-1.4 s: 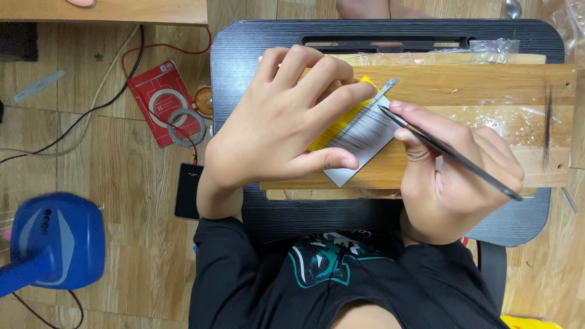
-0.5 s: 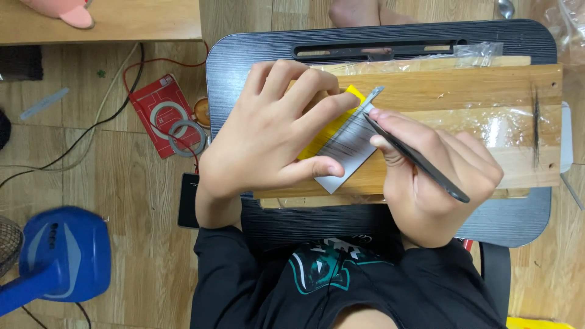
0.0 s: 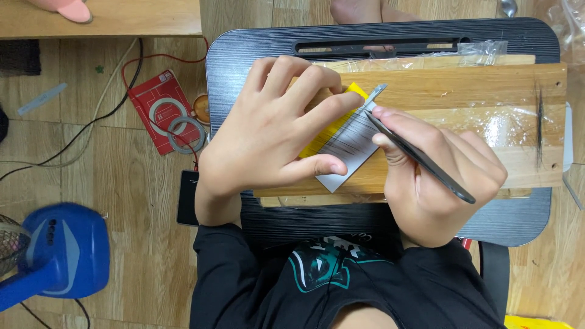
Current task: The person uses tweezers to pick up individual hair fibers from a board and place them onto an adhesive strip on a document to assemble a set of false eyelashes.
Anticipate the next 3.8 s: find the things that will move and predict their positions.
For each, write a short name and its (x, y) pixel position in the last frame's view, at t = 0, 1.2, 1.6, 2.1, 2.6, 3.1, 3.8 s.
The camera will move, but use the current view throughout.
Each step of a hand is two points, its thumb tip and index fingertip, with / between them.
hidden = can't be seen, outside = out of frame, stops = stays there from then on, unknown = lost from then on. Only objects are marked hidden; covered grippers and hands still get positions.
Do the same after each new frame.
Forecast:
black tweezers: (420, 156) (478, 158) (483, 158) (489, 156) (485, 159) (481, 159) (474, 155)
left hand: (345, 172)/(352, 98) (343, 167)/(357, 104) (344, 168)/(355, 102) (340, 170)/(364, 96) (342, 169)/(346, 93) (340, 166)/(341, 84) (344, 162)/(348, 99)
right hand: (380, 128)/(382, 114) (420, 130)/(422, 106) (429, 126)/(425, 108) (433, 123)/(430, 105) (430, 124)/(428, 106) (426, 121)/(423, 106) (419, 120)/(418, 107)

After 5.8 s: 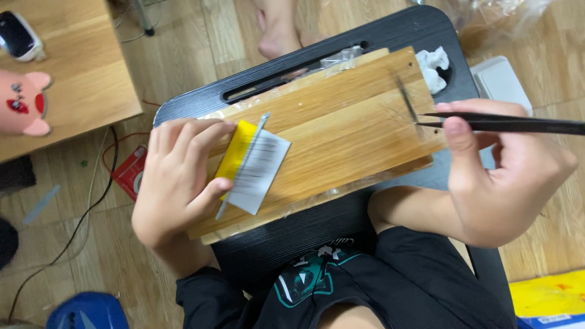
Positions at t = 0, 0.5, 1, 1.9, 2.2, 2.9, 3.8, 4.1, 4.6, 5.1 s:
black tweezers: (505, 123) (515, 114) (511, 105) (485, 103) (462, 125) (489, 121) (361, 103) (360, 105) (339, 171) (296, 173)
left hand: (228, 187)/(230, 127) (228, 191)/(224, 134) (236, 187)/(229, 136) (224, 192)/(225, 134) (224, 191)/(226, 136) (227, 188)/(226, 135) (233, 183)/(231, 130) (232, 186)/(232, 132) (240, 185)/(232, 134) (247, 194)/(234, 137)
right hand: (454, 111)/(449, 106) (459, 109)/(445, 105) (455, 103)/(444, 101) (434, 105)/(431, 107) (417, 119)/(415, 120) (434, 121)/(425, 117) (326, 94)/(341, 103) (326, 103)/(340, 108) (294, 165)/(294, 153) (258, 163)/(267, 151)

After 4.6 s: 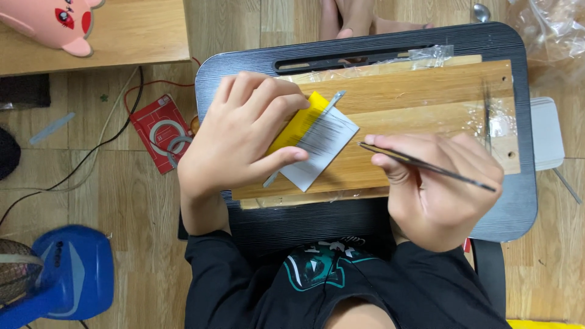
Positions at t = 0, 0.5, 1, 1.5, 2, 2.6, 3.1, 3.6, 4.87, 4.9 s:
black tweezers: (427, 166) (377, 158) (370, 154) (374, 163) (368, 162) (366, 160) (500, 170) (584, 132) outside outside
left hand: (309, 157)/(305, 102) (313, 167)/(307, 105) (312, 166)/(308, 106) (312, 167)/(310, 107) (313, 168)/(311, 105) (312, 166)/(319, 117) (313, 165)/(318, 116) (311, 159)/(313, 93) (283, 172)/(303, 102) (284, 172)/(303, 102)
right hand: (381, 149)/(374, 138) (343, 137)/(346, 128) (337, 139)/(341, 126) (342, 134)/(343, 128) (348, 122)/(341, 130) (338, 129)/(340, 130) (539, 193)/(505, 204) (573, 175)/(584, 123) outside/(583, 117) outside/(583, 116)

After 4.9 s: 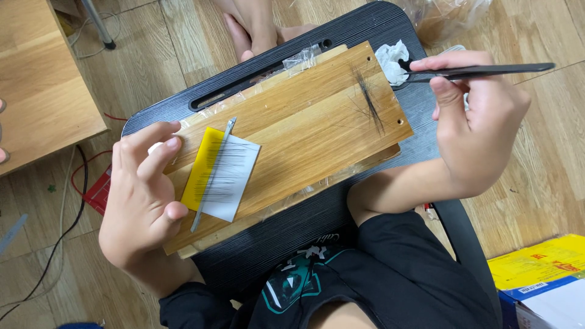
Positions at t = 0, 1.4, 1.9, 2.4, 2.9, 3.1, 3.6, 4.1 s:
black tweezers: (473, 72) (441, 122) (458, 65) (448, 69) (388, 88) (338, 93) (301, 109) (306, 127)
left hand: (175, 214)/(179, 141) (176, 210)/(181, 139) (184, 201)/(182, 134) stops
right hand: (444, 73)/(428, 66) (395, 114)/(386, 98) (414, 67)/(411, 68) (404, 69)/(407, 75) (345, 94)/(348, 87) (304, 87)/(318, 98) (268, 97)/(282, 96) (270, 119)/(271, 114)

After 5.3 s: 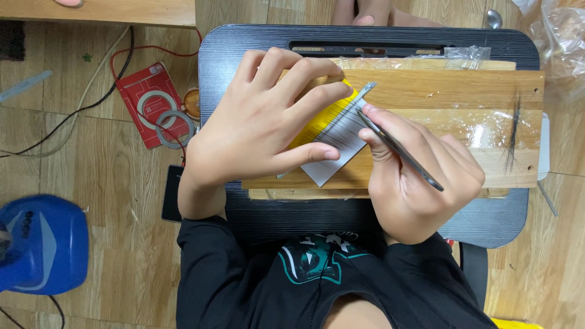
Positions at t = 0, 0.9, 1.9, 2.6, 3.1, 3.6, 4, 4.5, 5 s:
black tweezers: (399, 150) (404, 144) hidden hidden hidden outside outside outside outside
left hand: (341, 158)/(345, 88) (338, 170)/(348, 101) (332, 165)/(356, 81) (309, 138)/(323, 86) (317, 148)/(320, 99) (320, 139)/(329, 67) (319, 131)/(324, 64) (323, 133)/(323, 63) (322, 126)/(323, 64)
right hand: (368, 125)/(371, 109) (370, 120)/(371, 106) outside/(563, 253) unknown

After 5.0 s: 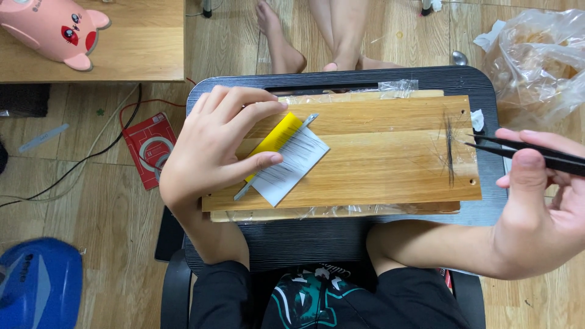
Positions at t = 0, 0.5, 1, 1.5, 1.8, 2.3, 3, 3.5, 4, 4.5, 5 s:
black tweezers: (539, 155) (546, 142) (538, 145) (537, 148) (543, 152) (555, 154) (557, 129) (558, 121) (550, 115) (562, 122) (557, 129)
right hand: (530, 141)/(528, 139) (527, 129)/(519, 131) (514, 131)/(512, 131) (507, 135)/(507, 135) (517, 134)/(519, 136) (539, 135)/(535, 136) (539, 119)/(540, 101) (540, 113)/(538, 102) (526, 102)/(516, 103) (553, 108)/(540, 112) (549, 116)/(539, 120)

